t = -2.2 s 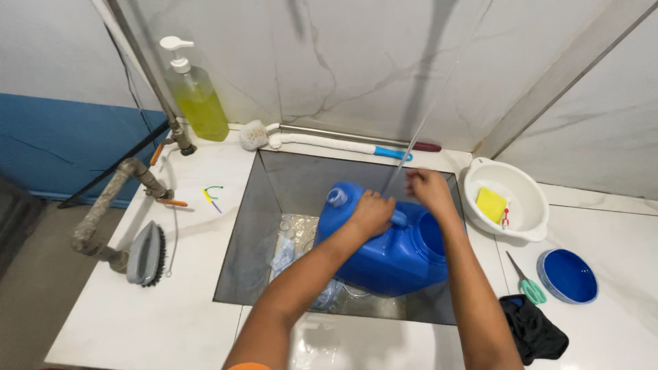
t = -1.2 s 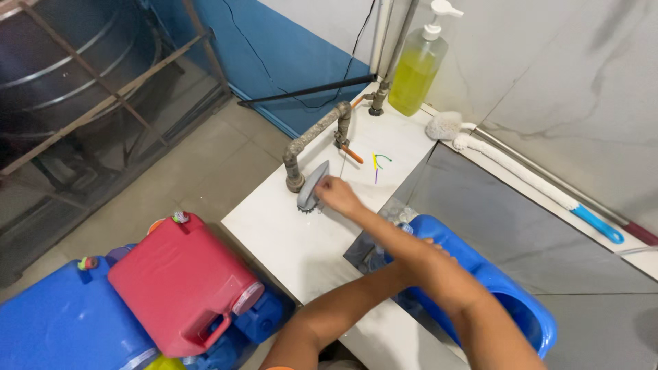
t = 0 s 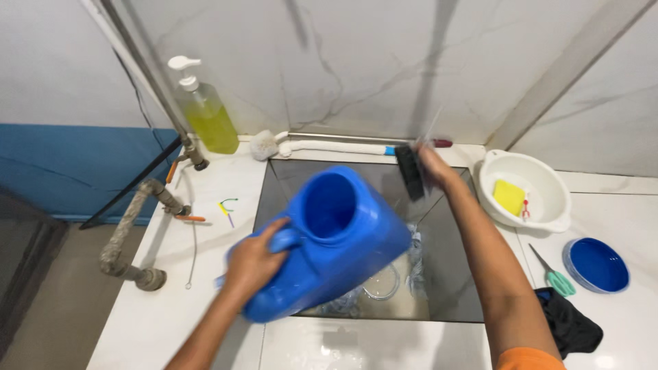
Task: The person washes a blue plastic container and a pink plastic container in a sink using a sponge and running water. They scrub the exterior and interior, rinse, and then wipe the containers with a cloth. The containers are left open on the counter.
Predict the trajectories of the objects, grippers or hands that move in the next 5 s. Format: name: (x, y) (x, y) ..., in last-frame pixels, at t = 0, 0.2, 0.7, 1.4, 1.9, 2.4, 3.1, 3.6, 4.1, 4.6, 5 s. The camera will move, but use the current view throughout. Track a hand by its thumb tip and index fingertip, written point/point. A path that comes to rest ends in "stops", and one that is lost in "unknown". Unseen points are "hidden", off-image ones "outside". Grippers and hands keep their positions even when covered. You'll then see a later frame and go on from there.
blue plastic jug: (321, 245) (322, 236) (344, 219) (338, 225) (347, 208) (336, 208) (352, 230) (357, 274) outside outside outside
gray scrub brush: (412, 171) (423, 183) (414, 252) (445, 156) (444, 192) (442, 235) (545, 225) stops
left hand: (287, 253)/(287, 222) (262, 261)/(256, 218) (266, 255)/(253, 217) (268, 249)/(258, 218) (268, 229)/(262, 199) (259, 223)/(251, 196) (313, 226)/(318, 186) (320, 236)/(326, 201) unknown
right hand: (412, 143)/(403, 148) (416, 161)/(405, 166) (393, 195)/(383, 195) (431, 155)/(421, 155) (413, 173)/(404, 170) (414, 176)/(407, 171) (440, 162)/(438, 161) (470, 250)/(467, 237) outside outside outside

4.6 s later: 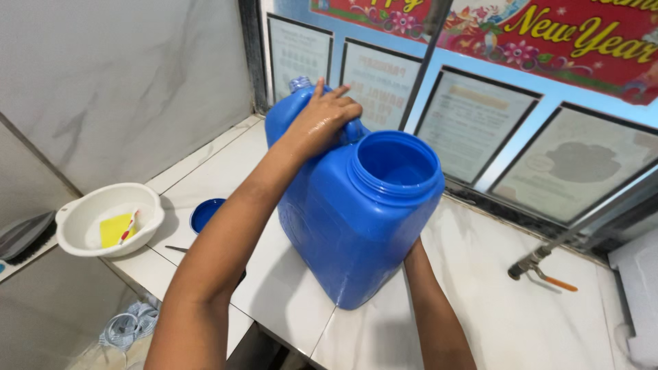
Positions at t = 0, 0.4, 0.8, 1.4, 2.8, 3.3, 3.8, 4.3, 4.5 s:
blue plastic jug: (350, 200) (356, 194) (351, 179) stops
round blue lid: (208, 215) (208, 215) (226, 209) outside (396, 320) (422, 278) hidden hidden hidden
left hand: (340, 121)/(355, 115) (325, 121)/(344, 81) (244, 214)/(244, 213) (35, 264)/(39, 262) (381, 334)/(379, 332) (364, 306)/(371, 295) outside outside outside
right hand: (392, 189)/(385, 189) (401, 194)/(396, 191) (400, 293)/(400, 293) (185, 279)/(184, 276) (423, 267)/(418, 259) (377, 287)/(376, 287) outside outside outside

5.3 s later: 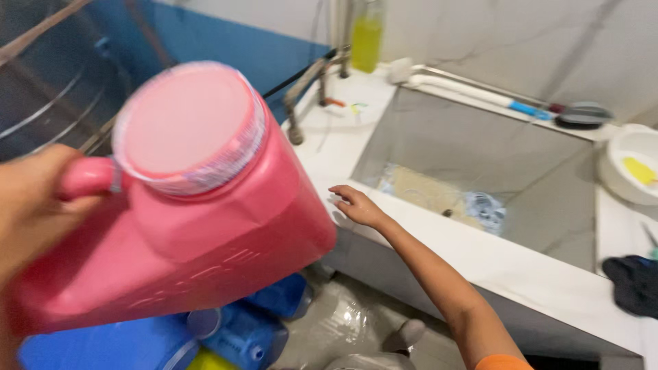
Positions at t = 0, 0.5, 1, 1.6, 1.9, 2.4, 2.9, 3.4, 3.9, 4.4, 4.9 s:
pink plastic jug: (185, 226) (432, 131) (471, 179) (495, 187) (469, 176) (451, 170) (437, 169) (423, 178) (426, 179) (435, 175) (457, 177)
round pink lid: (190, 125) (488, 117) (517, 159) (548, 194) (515, 173) (455, 118) (423, 117) (401, 124) (411, 125) (432, 128) (460, 190)
yellow sponge: (640, 171) (614, 163) (616, 169) (559, 145) (530, 132) (485, 123) (458, 158) (444, 153) (481, 110) (483, 111) (486, 137)
left hand: (128, 195)/(104, 176) (421, 112)/(426, 93) (479, 163)/(473, 152) (514, 188)/(504, 177) (477, 172)/(467, 163) (450, 144)/(437, 149) (424, 137)/(413, 144) (398, 141)/(389, 153) (406, 138)/(396, 150) (416, 136)/(411, 146) (455, 137)/(451, 132)
right hand: (336, 201)/(329, 188) (610, 163)/(610, 163) (586, 176)/(610, 165) (525, 166)/(527, 167) (525, 146)/(516, 144) (465, 156)/(467, 142) (440, 182)/(437, 165) (435, 171)/(437, 163) (463, 136)/(479, 124) (466, 138)/(482, 124) (483, 152)/(470, 152)

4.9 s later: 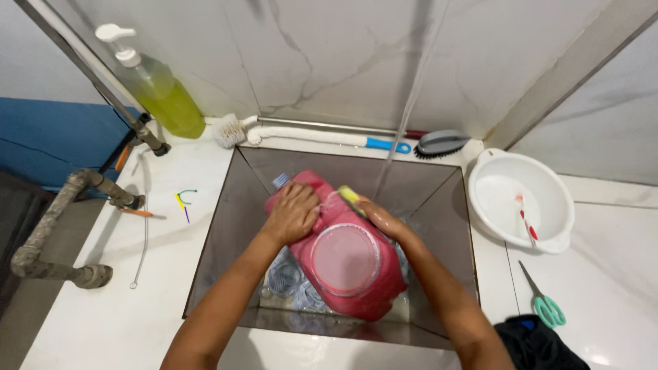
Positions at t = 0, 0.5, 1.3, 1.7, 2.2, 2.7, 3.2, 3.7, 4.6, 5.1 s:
pink plastic jug: (337, 247) (330, 253) (318, 247) (312, 246) (319, 238) (333, 236) (344, 241) (356, 240) (329, 243) (360, 237)
round pink lid: (345, 258) (321, 257) (253, 272) (265, 283) (283, 267) (285, 253) (300, 250) (385, 233) (325, 179) (409, 188)
yellow sponge: (352, 198) (310, 163) (354, 180) (337, 198) (330, 205) (490, 174) (506, 198) stops
left hand: (317, 207)/(313, 198) (310, 202)/(297, 198) (320, 214)/(306, 199) (294, 196)/(284, 201) (317, 185)/(301, 185) (345, 187)/(332, 176) (373, 201)/(364, 179) (371, 173)/(362, 167) (301, 230)/(292, 214) (362, 191)/(361, 179)
right hand: (359, 204)/(349, 202) (303, 171)/(305, 147) (355, 173)/(353, 181) (334, 205)/(344, 186) (331, 221)/(330, 202) (490, 180)/(490, 168) (376, 148)/(368, 157) (378, 147)/(374, 157) (381, 152)/(375, 164) (383, 153)/(373, 162)

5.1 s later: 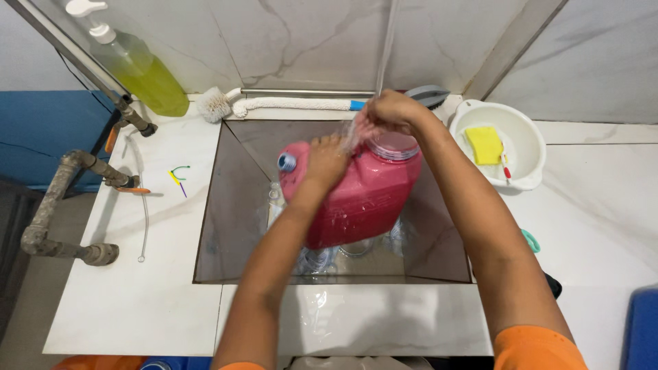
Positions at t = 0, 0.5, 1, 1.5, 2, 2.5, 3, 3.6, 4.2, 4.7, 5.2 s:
pink plastic jug: (352, 193) (369, 185) (360, 192) (349, 201) (355, 201) (348, 205) (355, 204) (348, 194) (341, 191) (341, 194) (350, 190)
round pink lid: (394, 142) (406, 148) (405, 146) (403, 154) (405, 171) (401, 127) (356, 116) (336, 114) (543, 230) stops
left hand: (350, 149)/(347, 138) (382, 146)/(377, 133) (382, 172)/(368, 166) (358, 179)/(352, 170) (365, 180)/(356, 179) (347, 187)/(341, 183) (369, 197)/(361, 179) (365, 158)/(365, 143) (347, 159)/(330, 152) (349, 156)/(331, 153) (357, 157)/(345, 145)
right hand: (366, 110)/(357, 119) (352, 66)/(353, 89) (359, 88)/(370, 90) (378, 159)/(397, 135) (379, 188)/(381, 141) (415, 112)/(401, 101) (375, 104)/(370, 113) (347, 117)/(343, 96) (562, 234)/(570, 225) (367, 113)/(358, 117) (365, 100)/(355, 108)

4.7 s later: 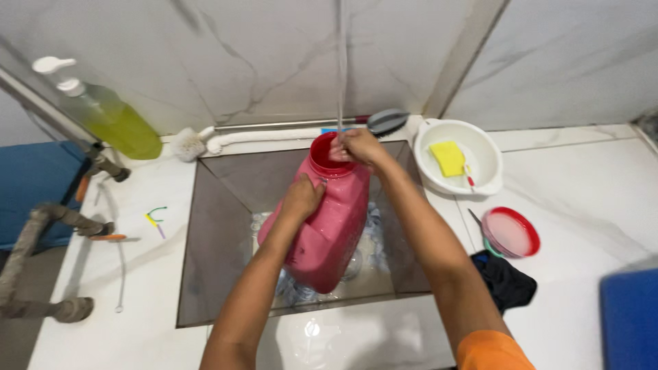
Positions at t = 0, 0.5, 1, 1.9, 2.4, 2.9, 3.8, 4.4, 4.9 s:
pink plastic jug: (321, 218) (329, 212) (336, 226) (233, 172) (228, 160) (232, 165) (291, 105) (309, 203) (331, 212)
left hand: (324, 180)/(307, 179) (332, 180)/(319, 170) (322, 198)/(322, 190) (125, 249)/(151, 234) (104, 255)/(125, 237) (98, 251)/(121, 237) (432, 100)/(408, 35) (246, 159)/(227, 143) (336, 205)/(324, 192)
right hand: (336, 138)/(328, 143) (333, 127)/(325, 135) (336, 191)/(339, 161) (321, 73)/(328, 59) (317, 70)/(334, 69) (315, 79)/(322, 76) (307, 155)/(305, 141) (371, 157)/(376, 149) (310, 147)/(316, 146)

